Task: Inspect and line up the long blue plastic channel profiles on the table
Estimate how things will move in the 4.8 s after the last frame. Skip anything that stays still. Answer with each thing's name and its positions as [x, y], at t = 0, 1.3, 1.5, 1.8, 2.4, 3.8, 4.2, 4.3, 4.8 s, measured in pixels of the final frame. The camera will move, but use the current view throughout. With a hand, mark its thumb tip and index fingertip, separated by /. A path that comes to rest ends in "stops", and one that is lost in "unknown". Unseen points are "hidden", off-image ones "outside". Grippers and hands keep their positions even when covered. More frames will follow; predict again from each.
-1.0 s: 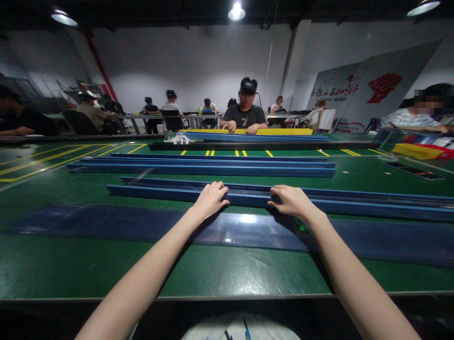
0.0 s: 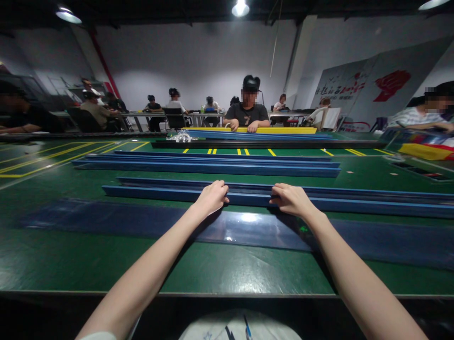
left hand: [226, 199]/[225, 198] [233, 202]/[231, 200] [233, 202]/[232, 200] [233, 201]/[232, 199] [238, 202]/[232, 197] stops
right hand: [273, 200]/[275, 199] [273, 200]/[279, 201] [267, 201]/[274, 201] [268, 200]/[274, 202] [271, 201]/[279, 203] [256, 207]/[252, 195] stops

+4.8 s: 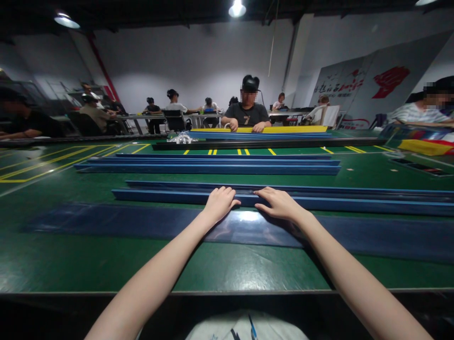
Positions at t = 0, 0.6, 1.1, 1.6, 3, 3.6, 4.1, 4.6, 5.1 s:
right hand: [256, 205]/[253, 195] [254, 205]/[252, 197] [254, 205]/[252, 197] [254, 205]/[252, 197] [257, 203]/[257, 198] [260, 200]/[263, 199] [261, 199]/[265, 200] [258, 199]/[258, 201] [267, 198]/[268, 201]

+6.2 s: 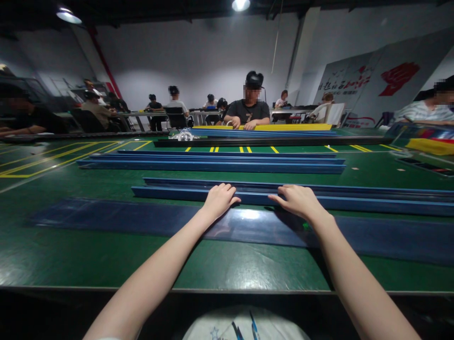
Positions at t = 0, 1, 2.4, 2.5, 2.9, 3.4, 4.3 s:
right hand: [270, 196]/[280, 199] [263, 198]/[268, 199] [265, 202]/[268, 200] [263, 201]/[266, 200] [261, 202]/[259, 198] [261, 203]/[257, 196] [261, 199]/[264, 198]

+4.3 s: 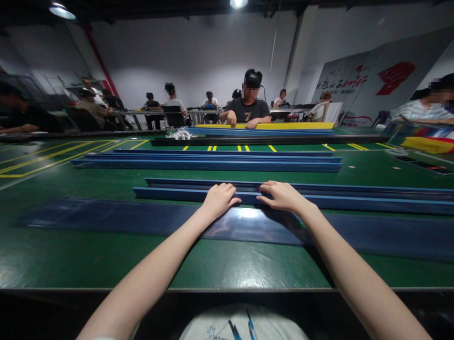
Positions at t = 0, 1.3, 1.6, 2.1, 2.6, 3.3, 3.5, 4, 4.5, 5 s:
long blue plastic channel profile: [300, 196] [301, 197] [301, 196] [301, 197] [311, 196] [314, 197] stops
right hand: [258, 197]/[261, 196] [253, 200]/[257, 198] [253, 198]/[255, 195] [252, 196]/[258, 195] [265, 197]/[274, 196] [253, 199]/[261, 198] [253, 198]/[261, 198] [254, 198]/[260, 197] [257, 197]/[262, 196] [265, 197]/[274, 198]

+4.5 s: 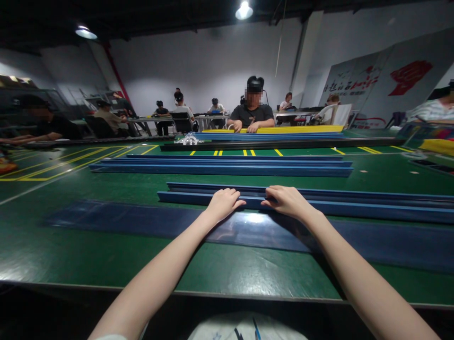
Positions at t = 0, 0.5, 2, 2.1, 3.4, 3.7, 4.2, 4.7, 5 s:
long blue plastic channel profile: [320, 204] [323, 205] [325, 204] [325, 204] [309, 201] [306, 200] [315, 201] [322, 202] [321, 203]
left hand: [245, 203]/[237, 201] [246, 206]/[237, 201] [247, 206]/[240, 200] [247, 206]/[240, 200] [248, 192]/[240, 192] [244, 191]/[242, 194] [235, 183]/[236, 187] [230, 185]/[231, 190] [230, 187]/[231, 190]
right hand: [263, 201]/[268, 201] [271, 202]/[281, 203] [261, 203]/[264, 200] [261, 203]/[264, 200] [266, 204]/[264, 188] stops

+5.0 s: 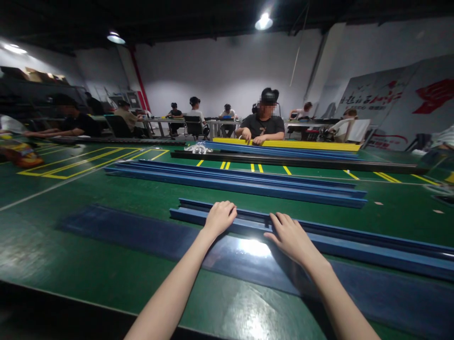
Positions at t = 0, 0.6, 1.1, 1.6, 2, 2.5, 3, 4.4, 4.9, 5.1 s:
long blue plastic channel profile: [328, 242] [324, 240] [321, 240] [317, 241] [315, 240] stops
left hand: [234, 209]/[235, 212] [234, 214]/[237, 208] [228, 214]/[227, 206] [223, 225]/[215, 218] [221, 225]/[214, 218] [224, 225]/[215, 220] [226, 226]/[221, 221] [220, 224]/[215, 220] stops
right hand: [266, 231]/[267, 217] [265, 231]/[267, 218] [257, 230]/[260, 216] [239, 226]/[239, 209] [241, 225]/[238, 210] [245, 227]/[241, 216] [249, 228]/[249, 220] [238, 226]/[242, 227] stops

